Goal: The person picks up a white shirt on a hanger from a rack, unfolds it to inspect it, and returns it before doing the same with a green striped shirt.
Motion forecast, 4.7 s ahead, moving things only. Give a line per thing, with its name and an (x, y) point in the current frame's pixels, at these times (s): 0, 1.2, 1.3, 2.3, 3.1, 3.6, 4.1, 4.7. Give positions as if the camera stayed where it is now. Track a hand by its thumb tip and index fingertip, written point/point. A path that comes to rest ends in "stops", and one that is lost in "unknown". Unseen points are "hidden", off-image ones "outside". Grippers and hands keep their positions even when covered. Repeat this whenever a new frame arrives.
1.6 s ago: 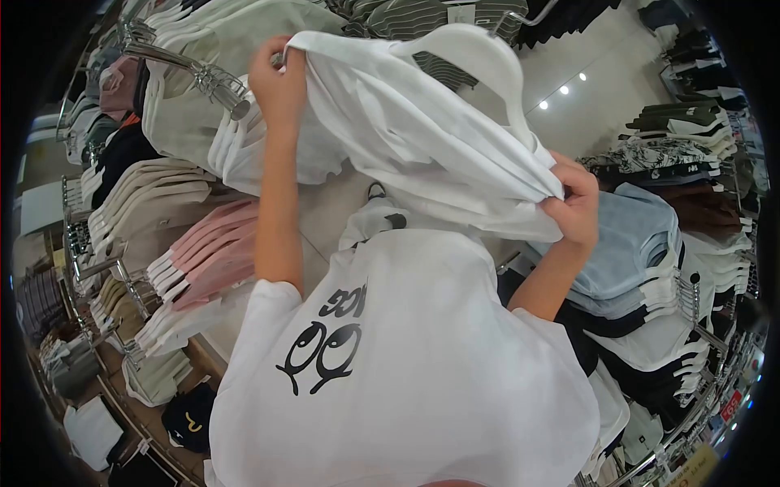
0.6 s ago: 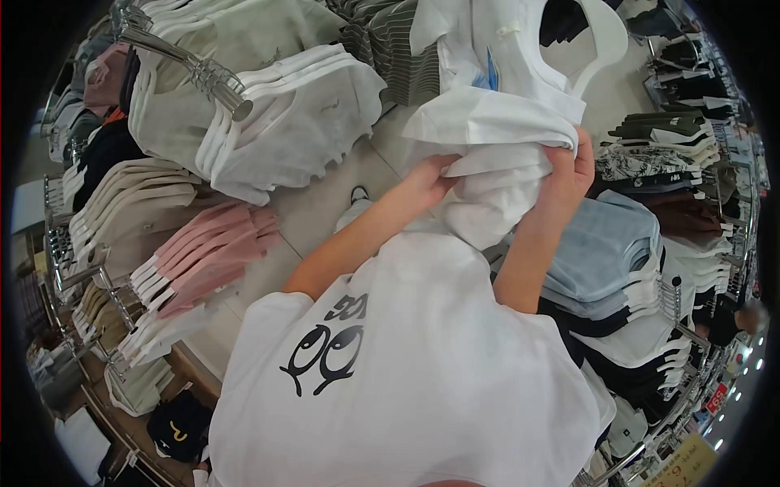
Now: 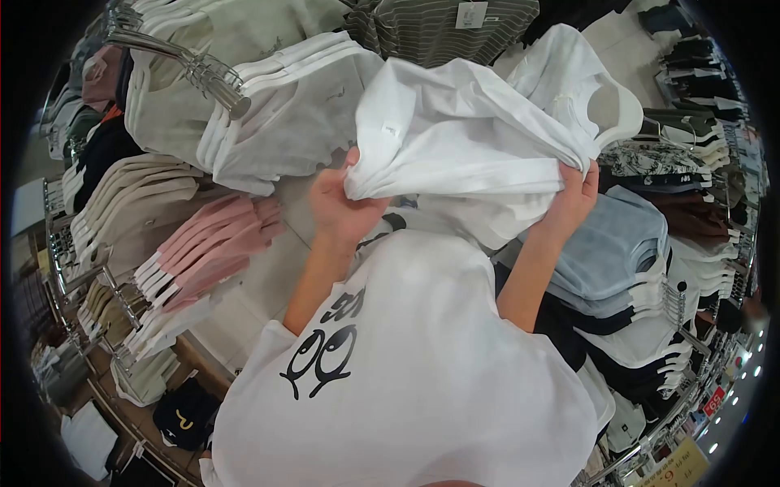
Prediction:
white T-shirt on hanger: (481, 140) (492, 127) (498, 132) (476, 161) (462, 195) (462, 182) (432, 170) (426, 181)
left hand: (344, 182)/(348, 154) (322, 67)/(330, 57) (339, 76)/(343, 74) (341, 71)/(370, 72) (320, 150)/(352, 144) (303, 106)/(342, 95) (307, 166)/(333, 141) (337, 136)/(349, 113)
right hand: (567, 158)/(575, 156) (607, 287)/(661, 230) (589, 266)/(646, 212) (586, 314)/(615, 276) (579, 313)/(595, 278) (568, 253)/(575, 227) (516, 212)/(526, 205) (519, 211)/(528, 190)

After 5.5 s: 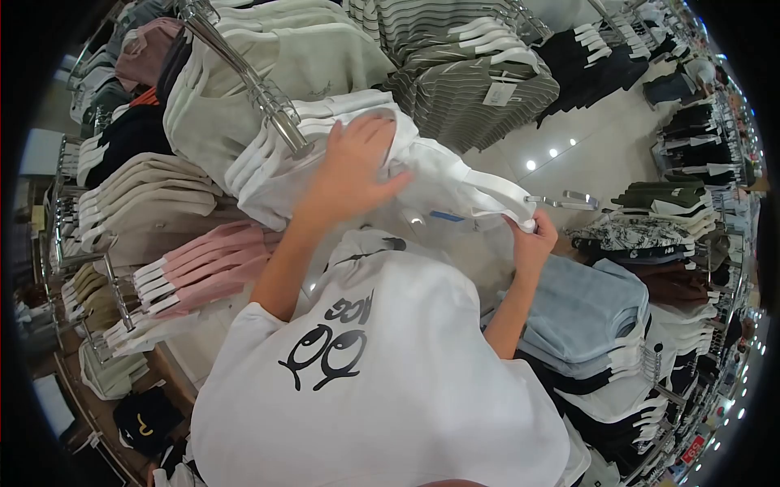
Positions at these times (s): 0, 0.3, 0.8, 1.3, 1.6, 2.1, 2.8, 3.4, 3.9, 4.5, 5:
white T-shirt on hanger: (439, 183) (436, 164) (416, 126) (412, 111) (401, 119) (426, 143) (472, 196) (514, 193) (419, 207) (340, 223) (325, 210)
left hand: (402, 171)/(401, 128) (400, 151)/(418, 124) (365, 144)/(361, 117) (363, 156)/(361, 121) (363, 158)/(351, 115) (400, 151)/(386, 117) (345, 190)/(326, 167) (455, 239)/(437, 208) (396, 236)/(381, 223) (295, 254)/(281, 239) (274, 243)/(263, 230)
right hand: (505, 214)/(518, 209) (477, 187)/(492, 180) (496, 175)/(514, 174) (474, 157)/(497, 159) (477, 168)/(495, 171) (509, 176)/(524, 176) (555, 209)/(568, 201) (464, 218)/(458, 186) (460, 208)/(461, 178) (442, 164)/(430, 170) (429, 173)/(426, 174)

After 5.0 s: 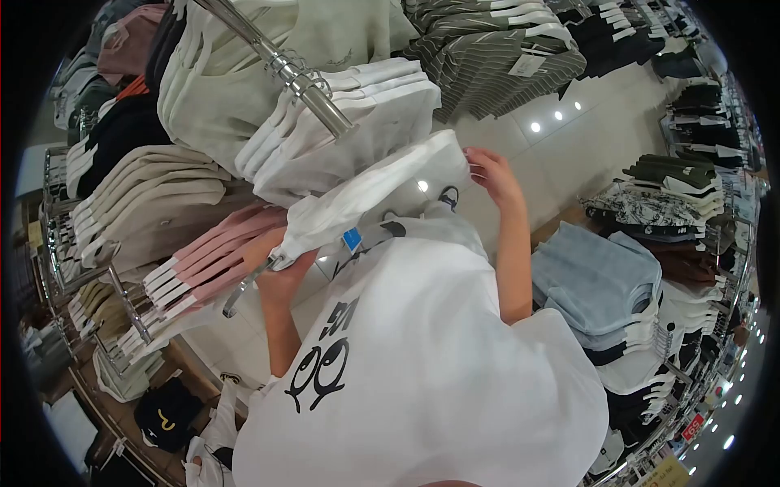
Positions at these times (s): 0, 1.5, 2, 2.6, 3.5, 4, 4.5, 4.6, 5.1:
white T-shirt on hanger: (366, 197) (380, 236) (378, 236) (357, 241) (361, 220) (366, 219) (381, 230) (386, 226) (414, 213)
left hand: (317, 243)/(303, 229) (344, 273)/(329, 259) (340, 279)/(317, 265) (339, 278)/(313, 268) (336, 262)/(308, 251) (339, 260)/(312, 249) (355, 268)/(325, 254) (354, 267)/(324, 253) (341, 265)/(324, 251)
right hand: (472, 152)/(465, 151) (438, 185)/(454, 184) (442, 182)/(460, 151) (372, 247)/(370, 214) (393, 246)/(385, 243) (403, 235)/(403, 233) (437, 231)/(423, 235) (445, 222)/(440, 230) (550, 146)/(555, 140)

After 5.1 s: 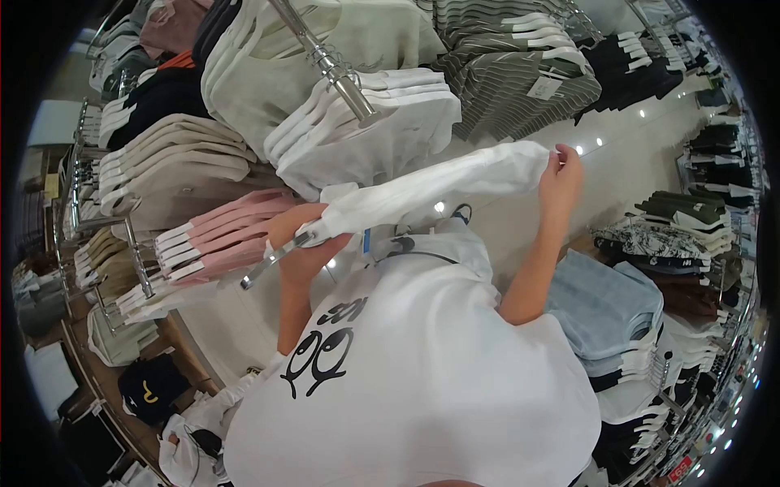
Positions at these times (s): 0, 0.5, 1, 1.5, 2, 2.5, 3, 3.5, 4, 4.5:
white T-shirt on hanger: (420, 195) (385, 205) (328, 196) (391, 165) (478, 124) (484, 155) (458, 167) (492, 163) (456, 211) (433, 211)
left hand: (349, 227)/(336, 211) (391, 219)/(377, 185) (408, 187)/(423, 173) (325, 178)/(279, 162) (326, 196)/(327, 190) (294, 198)/(309, 184) (244, 219)/(266, 191) (327, 194)/(341, 202) (332, 195)/(356, 177) (316, 194)/(317, 185)
right hand: (553, 153)/(558, 149) (399, 211)/(421, 174) (380, 197)/(405, 159) (479, 181)/(498, 143) (652, 172)/(645, 147) (653, 191)/(645, 172) (637, 200)/(630, 184) (623, 207)/(618, 185) (579, 233)/(586, 200) (524, 224)/(538, 199)

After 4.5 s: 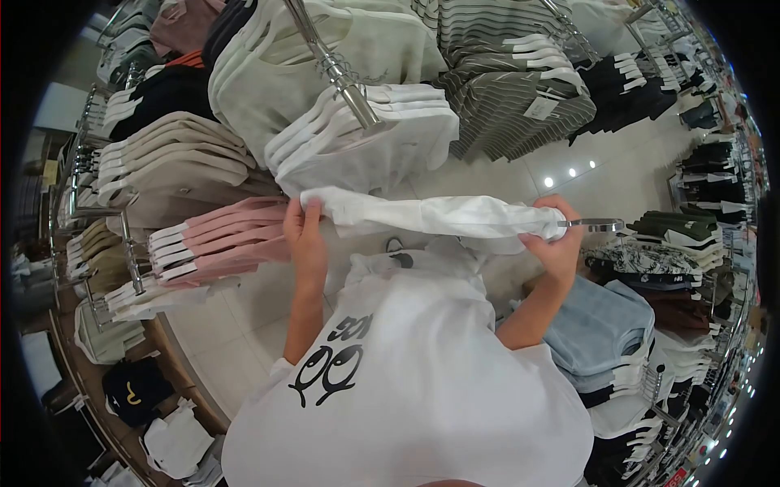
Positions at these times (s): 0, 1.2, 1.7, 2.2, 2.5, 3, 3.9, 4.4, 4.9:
white T-shirt on hanger: (433, 219) (419, 233) (471, 224) (425, 203) (421, 204) (406, 200) (380, 234) (383, 181) (358, 173)
left hand: (317, 199)/(319, 190) (363, 239)/(363, 226) (256, 215)/(250, 203) (266, 200)/(272, 193) (372, 215)/(360, 185) (363, 210)/(353, 197) (324, 251)/(323, 238) (316, 191)/(309, 180) (305, 196)/(288, 188)
right hand: (521, 234)/(535, 211) (580, 217)/(555, 181) (593, 231)/(587, 199) (579, 225)/(574, 198) (474, 194)/(493, 166) (476, 182)/(483, 165) (454, 199)/(473, 198) (413, 149)/(438, 141) (401, 165)/(418, 149)

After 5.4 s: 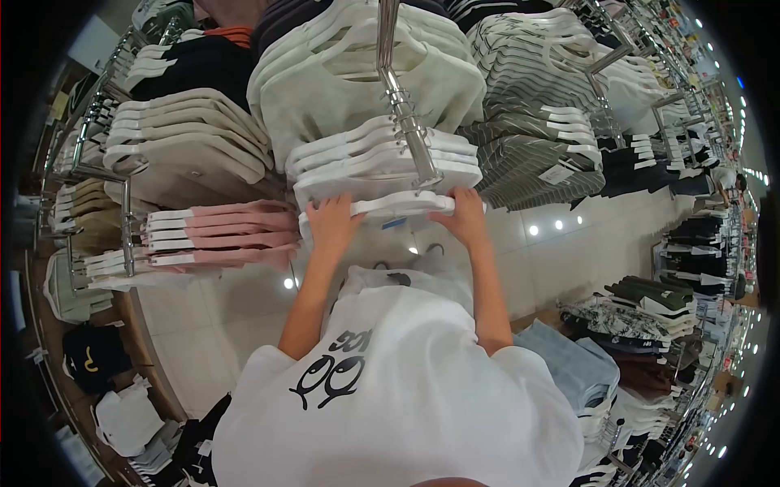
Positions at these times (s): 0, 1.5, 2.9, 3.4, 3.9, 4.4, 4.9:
white T-shirt on hanger: (392, 209) (405, 224) stops
pale green shirt on hanger: (366, 97) (537, 75) (571, 228) (569, 242) (540, 233) (524, 254) (544, 240)
left hand: (366, 216)/(354, 203) (378, 216)/(359, 202) (429, 273)/(415, 276) (557, 268)/(562, 260) (556, 278)/(548, 257) (478, 168)/(467, 149) (528, 238)/(522, 222)
right hand: (431, 218)/(450, 199) (644, 132)/(647, 132) (649, 268)/(645, 264) (609, 292)/(622, 264) (594, 288)/(593, 274) (602, 304)/(593, 293) (605, 291)/(593, 281)

